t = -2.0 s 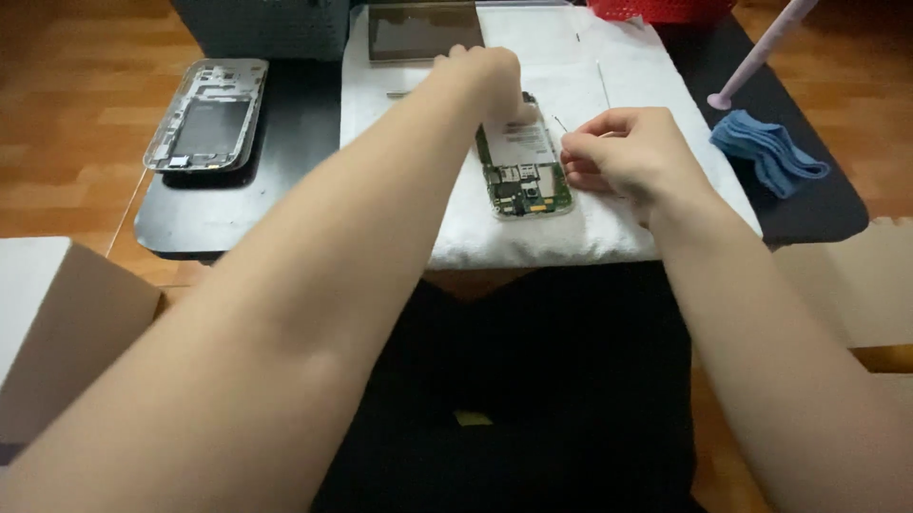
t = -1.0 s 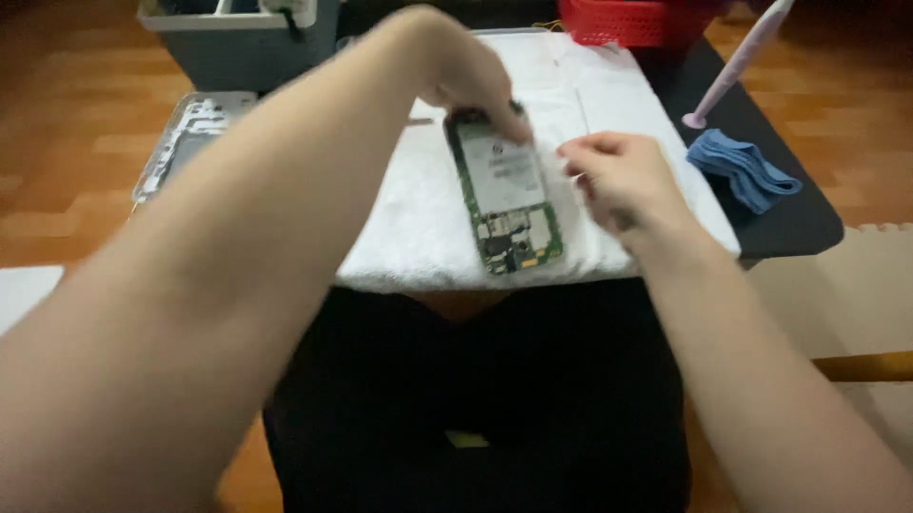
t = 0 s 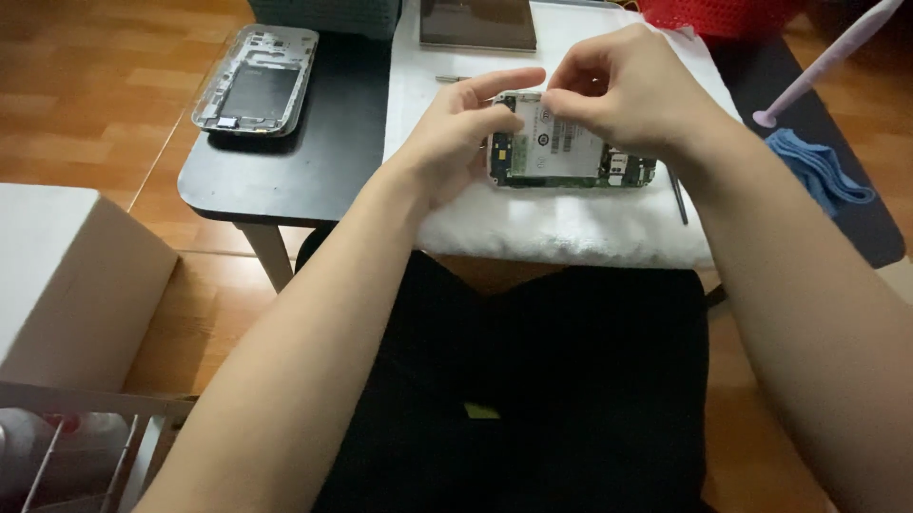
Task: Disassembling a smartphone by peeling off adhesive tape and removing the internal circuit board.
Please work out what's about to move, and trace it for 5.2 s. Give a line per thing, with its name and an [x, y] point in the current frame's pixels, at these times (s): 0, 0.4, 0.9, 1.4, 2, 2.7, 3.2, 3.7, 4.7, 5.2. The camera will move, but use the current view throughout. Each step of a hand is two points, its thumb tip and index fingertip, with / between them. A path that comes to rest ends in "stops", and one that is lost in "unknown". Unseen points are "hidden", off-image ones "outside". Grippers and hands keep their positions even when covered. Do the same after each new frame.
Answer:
thin antenna wire: [535, 95] [524, 93] [526, 99] [525, 101] [524, 108] [524, 111] [526, 110] [528, 108] [536, 108] [533, 114]
left hand: [521, 127]/[548, 74] [499, 108]/[546, 76] [505, 112]/[548, 84] [508, 110]/[549, 84] [505, 119]/[529, 64] [499, 120]/[538, 72] [516, 113]/[537, 72] [513, 118]/[536, 64] [519, 125]/[551, 80] [521, 123]/[550, 82]

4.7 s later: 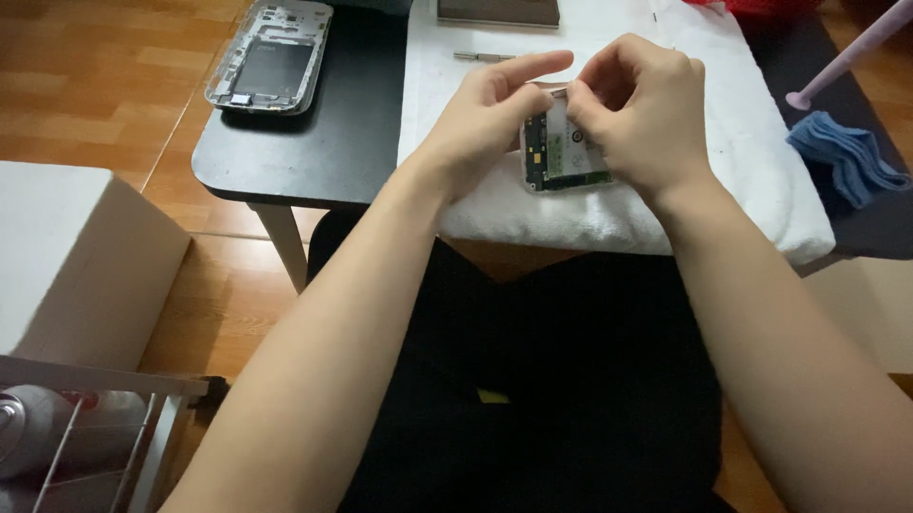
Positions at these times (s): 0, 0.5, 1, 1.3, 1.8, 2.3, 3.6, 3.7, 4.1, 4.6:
thin antenna wire: [561, 87] [558, 94] [568, 98] [576, 98] [578, 97] [578, 95] [581, 96] [581, 96] [588, 97] [588, 101]
left hand: [544, 104]/[577, 58] [546, 102]/[577, 59] [540, 111]/[582, 66] [544, 112]/[582, 64] [542, 114]/[584, 75] [543, 113]/[584, 80] [544, 112]/[583, 89] [544, 113]/[581, 85] [573, 95]/[585, 89] [566, 102]/[582, 80]
right hand: [575, 86]/[582, 95] [567, 98]/[576, 106] [579, 98]/[590, 110] [589, 107]/[596, 117] [591, 106]/[598, 115] [595, 100]/[602, 110] [596, 91]/[607, 108] [598, 93]/[607, 110] stops

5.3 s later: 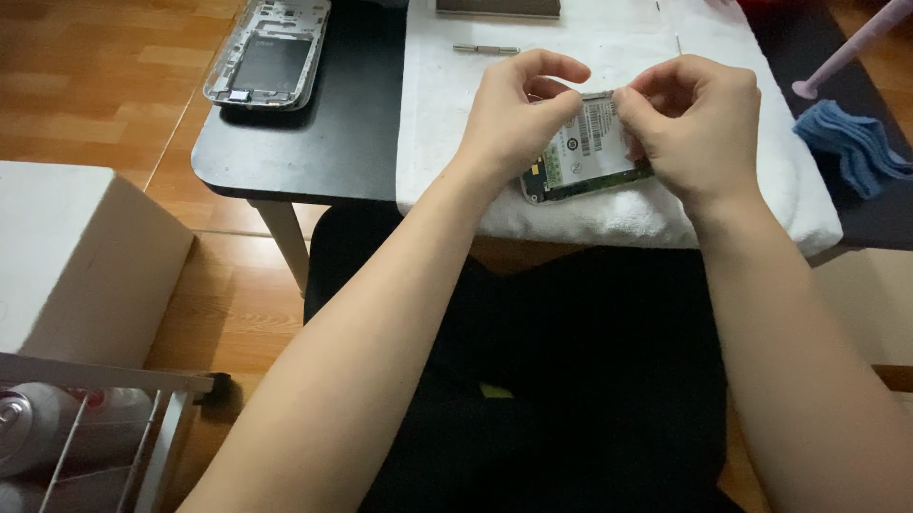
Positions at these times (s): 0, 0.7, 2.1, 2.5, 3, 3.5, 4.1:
opened smartphone with green circuit board: [593, 140] [594, 145] [592, 162] [591, 163] [599, 160] [606, 164] [605, 165]
thin antenna wire: [601, 94] [601, 100] [595, 105] [592, 111] [606, 117] [612, 125] [612, 126]
left hand: [568, 103]/[588, 81] [578, 102]/[592, 97] [574, 117]/[592, 102] [565, 124]/[589, 96] [581, 114]/[596, 65] [592, 119]/[578, 84] [587, 120]/[575, 91]
right hand: [617, 95]/[624, 108] [614, 100]/[621, 109] [607, 95]/[618, 108] [601, 98]/[612, 116] [623, 99]/[639, 113] [641, 123]/[656, 135] [643, 123]/[656, 136]

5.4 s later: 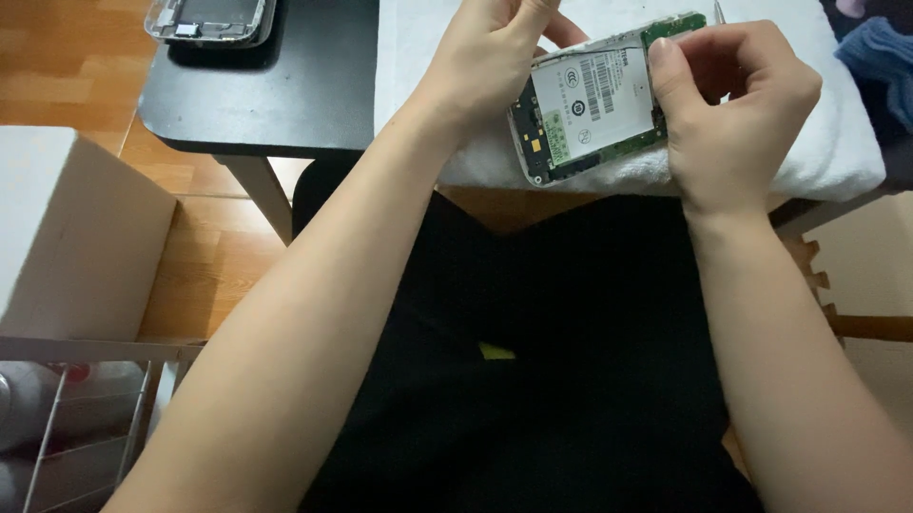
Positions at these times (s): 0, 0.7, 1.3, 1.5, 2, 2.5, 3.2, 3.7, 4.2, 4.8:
opened smartphone with green circuit board: [613, 98] [611, 101] [612, 98] [611, 100] [610, 106] [614, 116] [618, 121] [615, 121] [612, 123] [608, 127]
thin antenna wire: [606, 50] [610, 48] [611, 45] [608, 46] [613, 44] [615, 52] [604, 67] [597, 73] [590, 77] [600, 60]
left hand: outside/[576, 36] [573, 48]/[596, 6] [579, 50]/[607, 22] [574, 54]/[608, 23] [589, 56]/[607, 19] [593, 60]/[568, 89] [609, 62]/[605, 88] [620, 61]/[599, 83] [625, 63]/[623, 83] [642, 44]/[616, 72]
right hand: [660, 36]/[672, 53] [656, 34]/[669, 50] [647, 18]/[659, 38] [639, 25]/[651, 42] [637, 30]/[648, 39] [629, 52]/[647, 54] [677, 36]/[691, 25] [681, 41]/[690, 8] [679, 46]/[691, 9] [673, 50]/[688, 15]

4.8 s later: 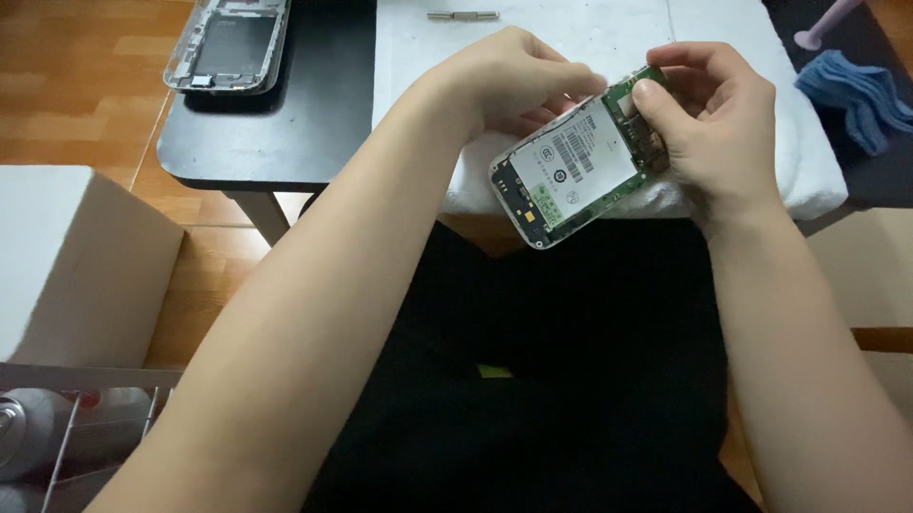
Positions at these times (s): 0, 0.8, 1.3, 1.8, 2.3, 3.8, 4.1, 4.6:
thin antenna wire: [571, 101] [562, 121] stops
left hand: [605, 87]/[586, 111] [611, 95]/[595, 113] [605, 91]/[591, 115] [603, 90]/[588, 114] [600, 91]/[588, 115] [604, 102]/[593, 122] [599, 105]/[588, 125] [590, 106]/[572, 124]
right hand: [637, 89]/[648, 59] [625, 106]/[624, 93] [622, 114]/[619, 102] [620, 116]/[618, 104] [614, 104]/[613, 102] [620, 116]/[620, 106] [619, 120]/[619, 110] [618, 120]/[623, 92]

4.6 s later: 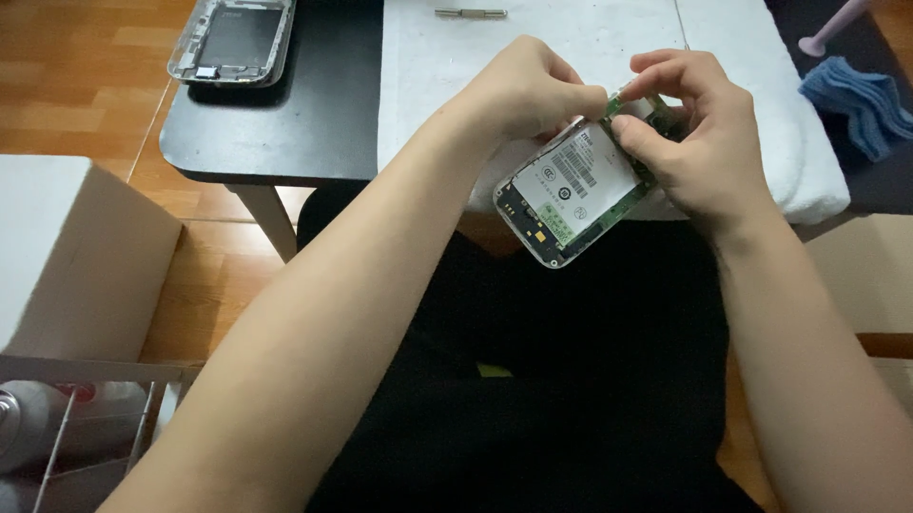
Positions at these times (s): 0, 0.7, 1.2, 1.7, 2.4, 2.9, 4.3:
left hand: [595, 110]/[577, 128] [599, 114]/[565, 122] [605, 107]/[574, 117] [579, 96]/[584, 95] [579, 129]/[588, 128] [584, 129]/[585, 134] [561, 145]/[561, 128]
right hand: [622, 126]/[628, 97] [623, 128]/[629, 100] [620, 126]/[624, 117] [614, 132]/[615, 125] [611, 137]/[608, 127] [614, 135]/[608, 126] [595, 142]/[595, 156]

